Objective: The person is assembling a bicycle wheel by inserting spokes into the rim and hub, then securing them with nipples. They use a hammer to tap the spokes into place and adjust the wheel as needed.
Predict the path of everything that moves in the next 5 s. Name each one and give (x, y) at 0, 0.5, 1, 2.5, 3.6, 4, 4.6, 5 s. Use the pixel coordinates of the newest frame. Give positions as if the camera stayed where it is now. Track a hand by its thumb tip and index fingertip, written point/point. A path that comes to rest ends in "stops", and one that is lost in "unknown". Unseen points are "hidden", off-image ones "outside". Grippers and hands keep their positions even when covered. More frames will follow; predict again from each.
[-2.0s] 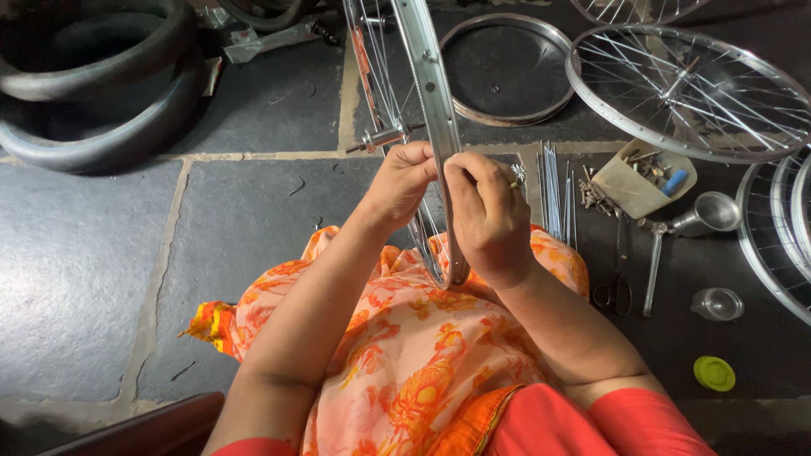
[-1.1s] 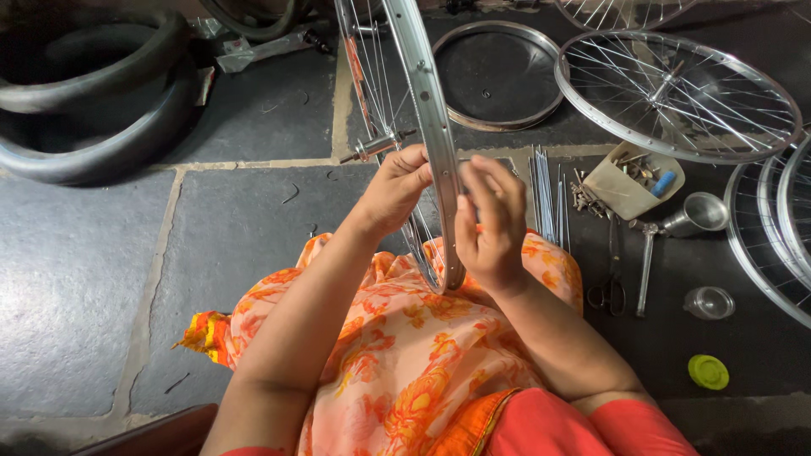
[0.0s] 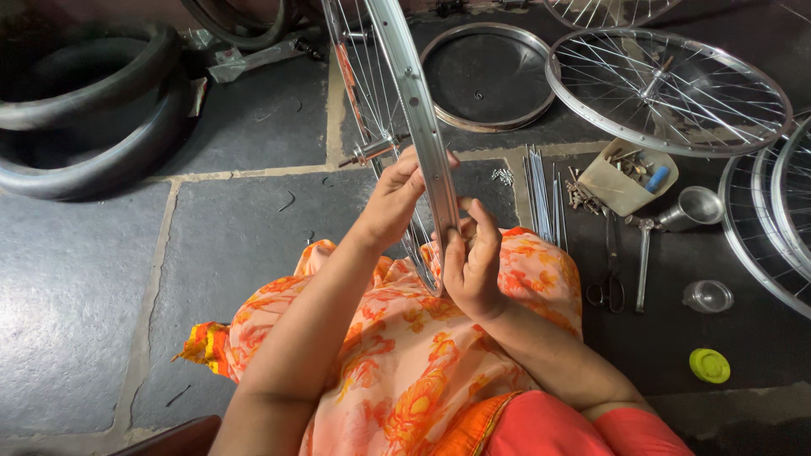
partly spoked silver bicycle wheel: (393, 144) (396, 143) (395, 141) (377, 147) stops
left hand: (431, 173)/(446, 172) (430, 174)/(443, 173) (428, 176)/(442, 172) (449, 153)/(410, 94) (440, 190)/(405, 134) (435, 206)/(399, 151) (429, 209)/(393, 154) (428, 217)/(373, 146)
right hand: (455, 236)/(475, 205) (458, 237)/(472, 209) (455, 242)/(467, 214) (433, 96)/(413, 90) (415, 146)/(411, 135) (408, 162)/(404, 151) (502, 188)/(517, 156) (592, 324)/(611, 310)

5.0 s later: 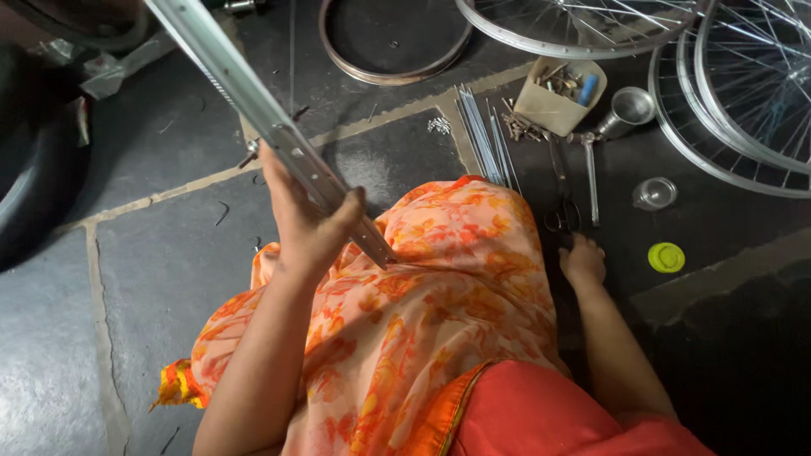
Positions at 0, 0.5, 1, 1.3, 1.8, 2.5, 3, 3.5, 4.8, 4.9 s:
partly spoked silver bicycle wheel: (272, 137) (283, 123) (272, 130) (268, 133) (266, 139) (259, 143) (264, 143) (262, 144) (263, 145) (257, 143)
metal-handled hammer: (592, 171) (600, 159) (578, 175) (477, 186) (61, 401) (97, 368) (132, 341) (142, 318) (236, 284) (254, 274)
left hand: (356, 197)/(270, 137) (336, 198)/(265, 132) (351, 182)/(275, 119) (357, 177)/(286, 111) (365, 171)/(292, 112) (372, 168)/(298, 109) (374, 171)/(302, 112) (376, 174)/(304, 117) stops
right hand: (557, 248)/(572, 230) (570, 200)/(580, 195) (587, 190)/(590, 196) (551, 202)/(542, 199) (454, 238)/(433, 240) (464, 226)/(447, 225) (460, 227)/(436, 221) (459, 222)/(434, 212) (461, 210)/(469, 192) (463, 208)/(467, 189)

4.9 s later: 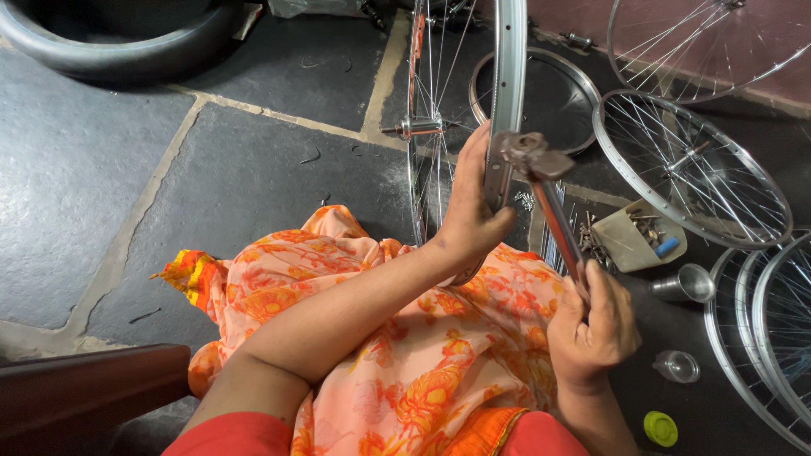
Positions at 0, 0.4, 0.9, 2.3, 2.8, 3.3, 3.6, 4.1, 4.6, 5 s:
partly spoked silver bicycle wheel: (436, 123) (436, 124) (439, 127) (439, 127) (439, 125) (414, 101) (407, 96) (416, 102) (424, 104) (417, 104)
metal-handled hammer: (554, 218) (578, 214) (561, 210) (572, 221) (546, 218) (626, 280) (625, 364) (611, 363) (606, 358) (606, 358)
left hand: (504, 207)/(495, 130) (505, 207)/(497, 130) (503, 210)/(498, 131) (499, 209)/(495, 133) (491, 209)/(490, 131) (396, 160)/(398, 79) (332, 147)/(342, 57) (325, 153)/(338, 70) (319, 160)/(336, 69) (333, 136)/(356, 42)
right hand: (569, 274)/(592, 260) (574, 271)/(596, 254) (571, 271)/(591, 254) (572, 277)/(589, 263) (566, 280)/(586, 265) (609, 323)/(622, 314) (607, 385)/(616, 383) (592, 388)/(598, 384) (467, 218)/(467, 203) (415, 182)/(409, 159)

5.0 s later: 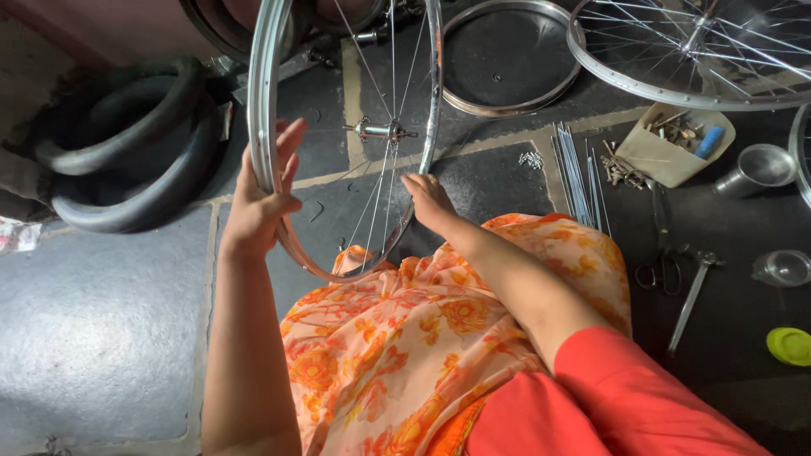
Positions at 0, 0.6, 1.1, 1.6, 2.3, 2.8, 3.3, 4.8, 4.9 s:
partly spoked silver bicycle wheel: (370, 130) (384, 128) (376, 127) (370, 127) (376, 140) (379, 118) (378, 99) (407, 149) (405, 149)
left hand: (294, 207)/(277, 117) (331, 195)/(282, 99) (355, 215)/(270, 145) (364, 245)/(313, 177) (368, 196)/(374, 177) (348, 204)/(346, 154) (357, 207)/(356, 154) (452, 188)/(465, 179) (449, 192)/(461, 187)
right hand: (412, 194)/(398, 176) (376, 151)/(358, 134) (374, 141)/(378, 134) (374, 146)/(368, 142) (419, 142)/(410, 126) (550, 162)/(550, 158) (541, 167)/(543, 174) (450, 293)/(450, 287) (449, 296)/(449, 290)

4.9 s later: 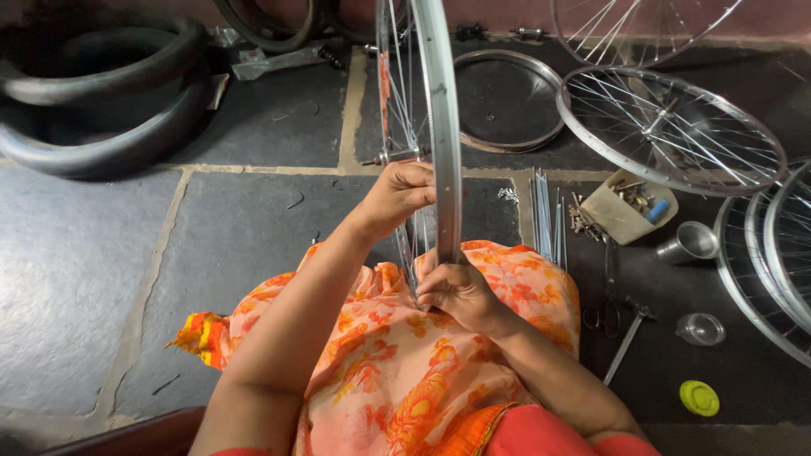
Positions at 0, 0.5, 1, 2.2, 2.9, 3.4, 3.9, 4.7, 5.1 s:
partly spoked silver bicycle wheel: (412, 155) (399, 158) (389, 162) (386, 162) (385, 163) (383, 161) (386, 163) stops
small silver spoke nipple: hidden hidden (473, 209) (432, 186) (436, 193) hidden hidden hidden hidden
left hand: (444, 202)/(453, 201) (431, 197)/(434, 206) (415, 193)/(423, 191) (421, 193)/(434, 186) (429, 189)/(436, 184) (429, 190)/(439, 186) (430, 187)/(439, 183) (427, 188)/(439, 182) (424, 197)/(434, 183)
right hand: (423, 300)/(425, 294) (419, 320)/(421, 313) (477, 214)/(479, 206) (434, 200)/(431, 193) (440, 194)/(439, 185) (434, 192)/(432, 189) (434, 190)/(431, 182) (446, 224)/(444, 198) (436, 282)/(462, 239)

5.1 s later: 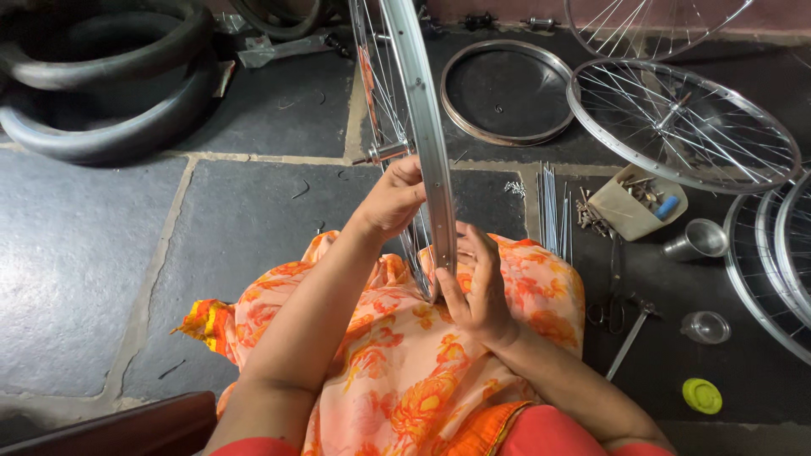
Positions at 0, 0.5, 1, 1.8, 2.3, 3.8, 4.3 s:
partly spoked silver bicycle wheel: (400, 151) (400, 148) (398, 150) (397, 148) (379, 137) (398, 107) (398, 132)
left hand: (433, 187)/(443, 173) (429, 178)/(440, 180) (426, 175)/(439, 179) (432, 173)/(453, 165) (344, 206)/(353, 144) (319, 161)/(344, 109) (329, 220)/(347, 178)
right hand: (443, 272)/(470, 229) (436, 281)/(457, 237) (433, 282)/(451, 238) (429, 279)/(450, 234) (404, 252)/(407, 220) (389, 98)/(379, 74) (398, 110)/(406, 112)

